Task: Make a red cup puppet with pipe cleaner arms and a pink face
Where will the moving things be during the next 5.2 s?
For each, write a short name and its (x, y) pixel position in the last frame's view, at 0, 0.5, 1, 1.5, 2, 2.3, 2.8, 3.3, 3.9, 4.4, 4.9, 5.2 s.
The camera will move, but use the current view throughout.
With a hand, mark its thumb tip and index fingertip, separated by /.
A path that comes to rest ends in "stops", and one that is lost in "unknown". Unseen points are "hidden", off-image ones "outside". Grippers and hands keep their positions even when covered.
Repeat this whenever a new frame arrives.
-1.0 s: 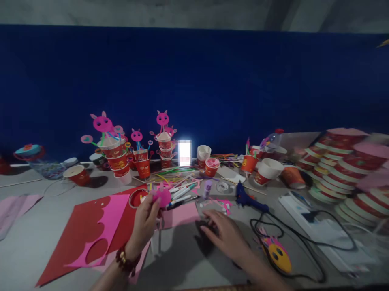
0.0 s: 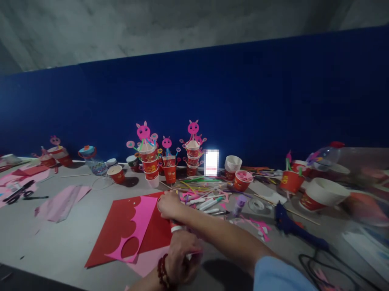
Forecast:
pink paper face with ears: (194, 256) (203, 246) (227, 253) (225, 250) (221, 238) (225, 237) (225, 239) (226, 241) (225, 240) (224, 238) stops
thin roll of white tape: (162, 205) (170, 178) (232, 246) (233, 238) (218, 219) stops
left hand: (196, 253)/(201, 254) (196, 246)/(201, 244) (217, 250)/(219, 249) (215, 248)/(218, 250) (211, 240)/(218, 241) (213, 237)/(220, 241) (213, 239)/(219, 241) (214, 239)/(221, 242) (214, 239)/(221, 242) (213, 238)/(219, 240) (213, 236)/(219, 237) (215, 239)/(221, 238)
right hand: (162, 211)/(161, 209) (172, 182)/(172, 184) (236, 243)/(237, 245) (242, 231)/(232, 224) (234, 226)/(231, 220) (231, 226)/(233, 226) (233, 225)/(235, 226) (235, 223)/(236, 226) (238, 226)/(239, 231) (232, 231)/(234, 233) (231, 232)/(229, 234) (232, 233)/(230, 232)

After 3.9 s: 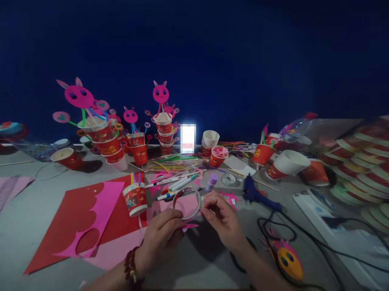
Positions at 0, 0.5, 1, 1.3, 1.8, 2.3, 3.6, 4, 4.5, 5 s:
pink paper face with ears: (188, 227) (188, 223) (188, 222) (189, 221) (187, 223) (185, 226) (186, 219) stops
left hand: (179, 224)/(186, 226) (178, 222)/(184, 223) (179, 220)/(186, 221) (182, 222)/(187, 221) (180, 221)/(185, 221) (178, 225)/(182, 225) (186, 223)/(188, 223) (188, 222)/(190, 220) (187, 221)/(187, 210) (184, 222)/(188, 207)
right hand: (204, 209)/(206, 214) (198, 214)/(199, 216) (197, 214)/(195, 218) (198, 215)/(197, 215) (197, 213)/(196, 217) (216, 201)/(216, 206) (194, 223)/(182, 223) stops

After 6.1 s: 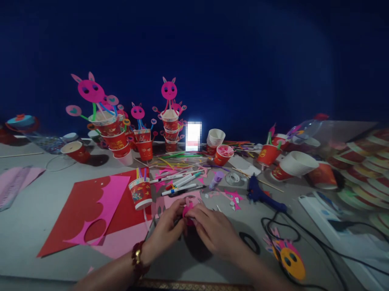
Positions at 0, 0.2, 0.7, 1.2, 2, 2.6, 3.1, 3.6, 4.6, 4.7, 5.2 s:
pink paper face with ears: (188, 213) (188, 212) (189, 210) (191, 212) (192, 210) (193, 209) (192, 205) (188, 209) (188, 210) (188, 210) (195, 211)
left hand: (188, 219)/(191, 202) (188, 217)/(190, 201) (183, 217)/(186, 197) (187, 214)/(187, 197) (188, 209)/(183, 216) (187, 209)/(184, 215) (188, 214)/(188, 222) (185, 219)/(186, 224) (186, 222)/(188, 226) (186, 222)/(188, 225) (185, 220)/(189, 222)
right hand: (197, 224)/(186, 218) (196, 223)/(185, 217) (195, 223)/(184, 214) (195, 214)/(196, 200) (193, 211)/(199, 217) (196, 207)/(197, 215) (195, 213)/(191, 212) (194, 217)/(190, 219) (195, 216)/(193, 223) stops

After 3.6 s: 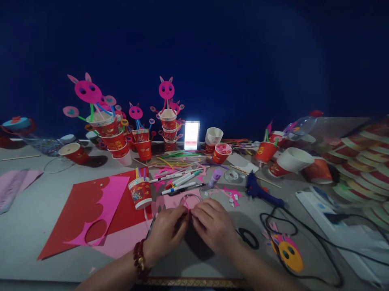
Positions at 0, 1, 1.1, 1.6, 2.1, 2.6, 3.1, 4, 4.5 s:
right hand: (194, 214)/(190, 217) (195, 213)/(193, 220) (195, 214)/(193, 221) (195, 214)/(195, 221) (196, 215)/(197, 220) (197, 215)/(197, 222) (194, 214)/(196, 217) (194, 215)/(193, 217) (195, 216)/(192, 216)

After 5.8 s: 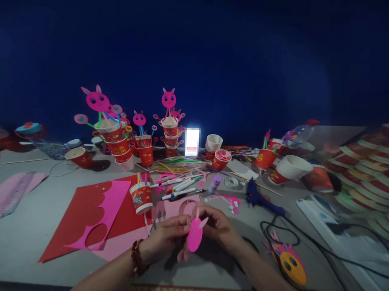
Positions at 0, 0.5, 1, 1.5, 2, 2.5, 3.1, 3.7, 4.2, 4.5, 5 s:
red paper cup with yellow and purple straws: hidden (144, 199) (159, 215) (184, 242) (177, 256) (189, 246) (188, 240) stops
pink paper face with ears: (195, 234) (193, 223) (198, 222) (204, 273) (196, 259) (199, 197) (190, 189) (189, 189) stops
left hand: (193, 227)/(194, 234) (142, 186)/(130, 178) unknown
right hand: (198, 227)/(196, 223) (204, 221)/(204, 221) (206, 224)/(208, 223) (212, 269)/(215, 265) (204, 258)/(213, 251) (207, 199)/(214, 200) (197, 187)/(203, 187) (196, 188)/(202, 187) stops

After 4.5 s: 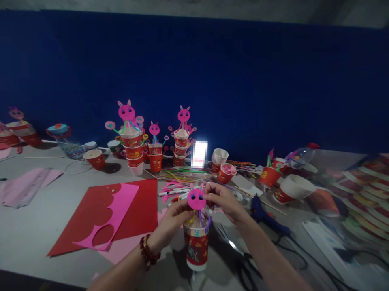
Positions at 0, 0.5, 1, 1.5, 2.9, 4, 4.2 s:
red paper cup with yellow and purple straws: (196, 245) (196, 246) (194, 246) (194, 247) (198, 260) (187, 241) (193, 234)
pink paper face with ears: (197, 199) (197, 199) (195, 199) (194, 199) (192, 204) (179, 194) (182, 191)
left hand: (196, 213)/(202, 203) (197, 207)/(202, 203) (196, 204)/(201, 202) (196, 205)/(199, 201) (190, 207)/(193, 202) (173, 195)/(180, 193) (169, 188)/(181, 189)
right hand: (202, 197)/(207, 197) (202, 196)/(207, 196) (200, 196)/(206, 198) (199, 199)/(205, 202) (190, 209)/(196, 209) (191, 247)/(201, 199) (195, 240)/(206, 196)

